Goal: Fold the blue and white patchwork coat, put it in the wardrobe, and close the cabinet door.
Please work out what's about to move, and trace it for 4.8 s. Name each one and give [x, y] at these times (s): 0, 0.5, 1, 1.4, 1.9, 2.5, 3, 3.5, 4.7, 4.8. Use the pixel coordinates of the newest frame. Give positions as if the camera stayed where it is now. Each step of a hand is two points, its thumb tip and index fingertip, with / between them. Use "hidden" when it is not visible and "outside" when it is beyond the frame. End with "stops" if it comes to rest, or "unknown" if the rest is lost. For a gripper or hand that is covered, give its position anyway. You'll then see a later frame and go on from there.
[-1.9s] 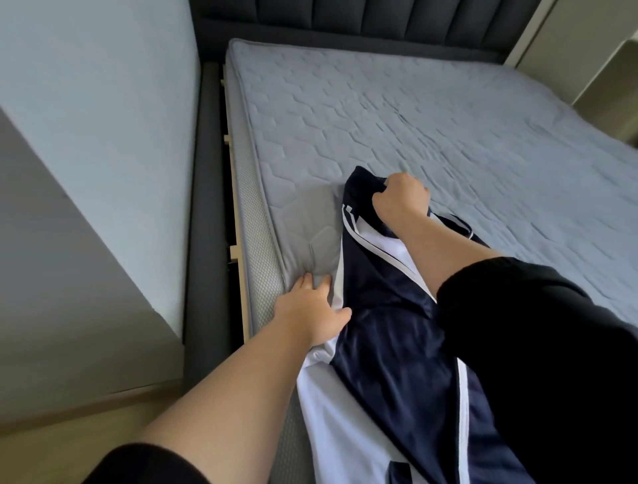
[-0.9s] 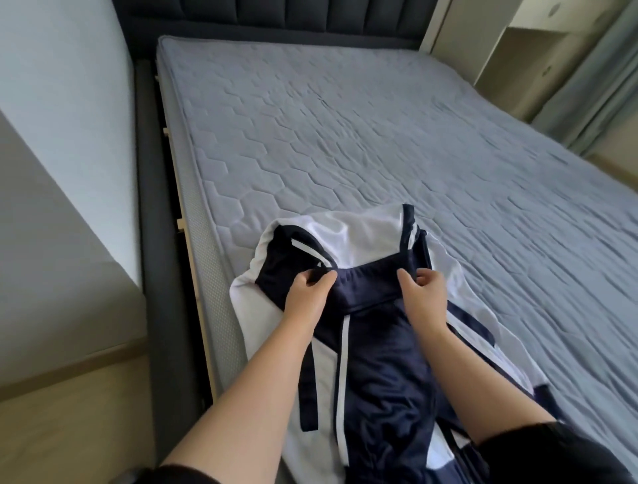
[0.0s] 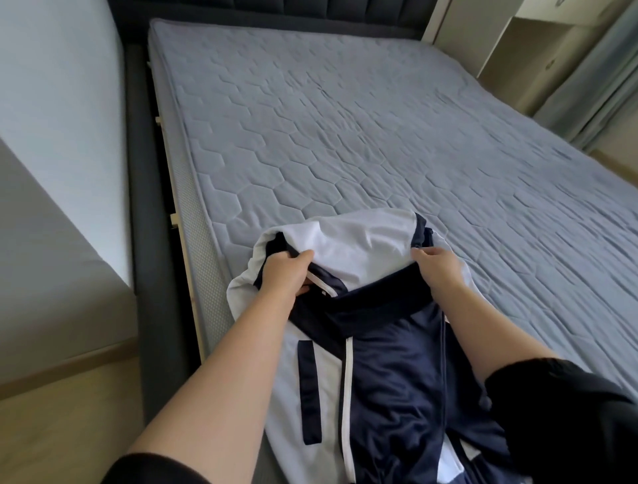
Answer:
navy blue and white patchwork coat: [377, 334] [371, 332] [365, 330] [364, 324] [369, 303] [377, 318] [371, 320] [374, 318] [374, 349] [374, 350]
left hand: [308, 249]/[306, 252] [324, 244]/[321, 220] [309, 266]/[282, 236] [299, 251]/[281, 221] [273, 206]/[274, 201] [317, 332]/[322, 333] [362, 417]/[362, 365] [314, 377]/[335, 361] [341, 363]/[339, 320] [341, 364]/[339, 320]
right hand: [417, 252]/[413, 260] [374, 245]/[370, 223] [382, 238]/[393, 225] [360, 230]/[338, 200] [397, 188]/[390, 191] [463, 268]/[465, 251] [455, 363]/[455, 318] [454, 362]/[439, 347] [499, 322]/[498, 343] [496, 317]/[508, 332]

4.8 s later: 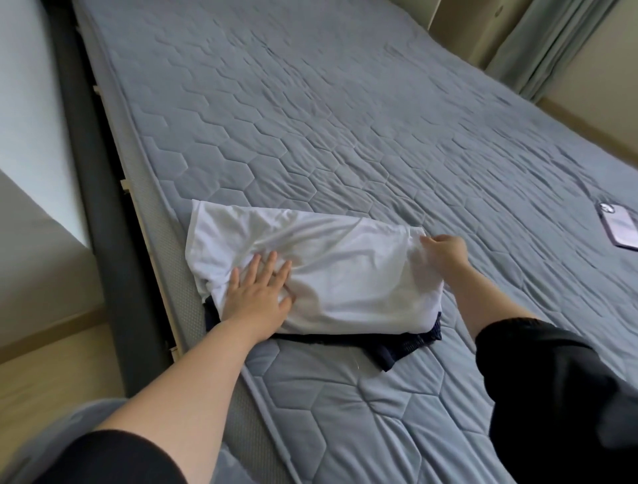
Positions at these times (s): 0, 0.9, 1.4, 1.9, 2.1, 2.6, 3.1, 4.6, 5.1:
navy blue and white patchwork coat: [319, 277] [316, 276] [316, 277] [317, 276] [319, 275] [316, 276] [316, 274] [321, 275] [294, 266]
left hand: [289, 290]/[285, 255] [287, 288]/[282, 253] [281, 288]/[277, 256] [281, 288]/[277, 256] [281, 287]/[277, 256] [275, 287]/[275, 256] [256, 253]/[246, 227] [245, 242]/[225, 227] [274, 217]/[281, 208]
right hand: [423, 240]/[431, 250] [414, 293]/[419, 304] [416, 305]/[419, 323] [402, 307]/[405, 299] [415, 303]/[415, 293] [416, 302]/[417, 320] [292, 239]/[296, 210] [323, 236]/[316, 234] unknown

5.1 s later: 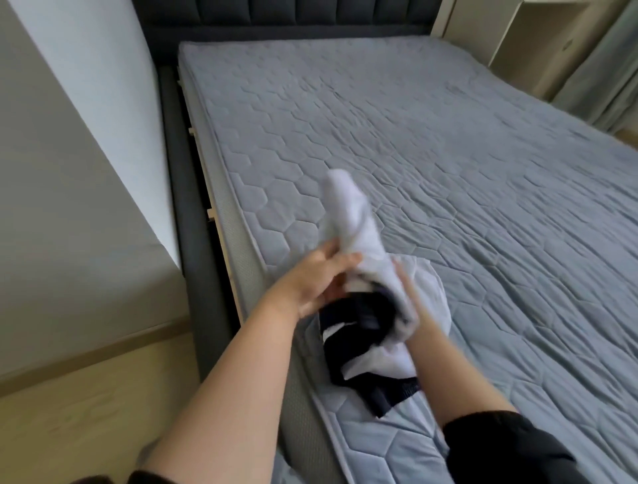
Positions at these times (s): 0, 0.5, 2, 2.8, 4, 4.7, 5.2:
navy blue and white patchwork coat: [377, 304] [386, 311] [381, 308] outside hidden hidden hidden
left hand: [361, 255]/[365, 247] [374, 309]/[369, 283] [351, 286]/[344, 267] outside unknown

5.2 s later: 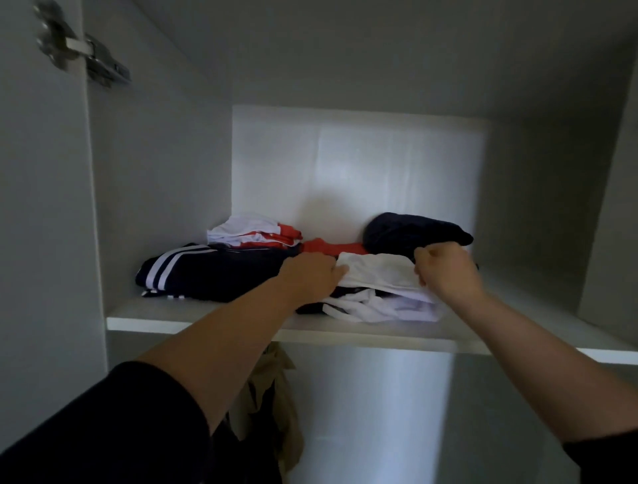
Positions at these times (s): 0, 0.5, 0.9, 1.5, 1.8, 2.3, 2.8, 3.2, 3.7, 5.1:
navy blue and white patchwork coat: [374, 287] [357, 283] [357, 278] [342, 269] [342, 269] [342, 269] [342, 269] [342, 269] [342, 269] hidden
white wardrobe door with black knob: hidden hidden hidden hidden outside hidden hidden outside outside [549, 439]
white wardrobe door with black knob: [45, 259] [45, 259] [45, 259] [45, 259] [45, 259] [45, 259] [45, 259] [45, 259] outside [227, 356]
left hand: [340, 257]/[330, 265] [345, 274]/[339, 264] [346, 277]/[343, 260] outside unknown
right hand: [420, 253]/[423, 279] [361, 280]/[366, 265] [366, 286]/[373, 274] outside unknown

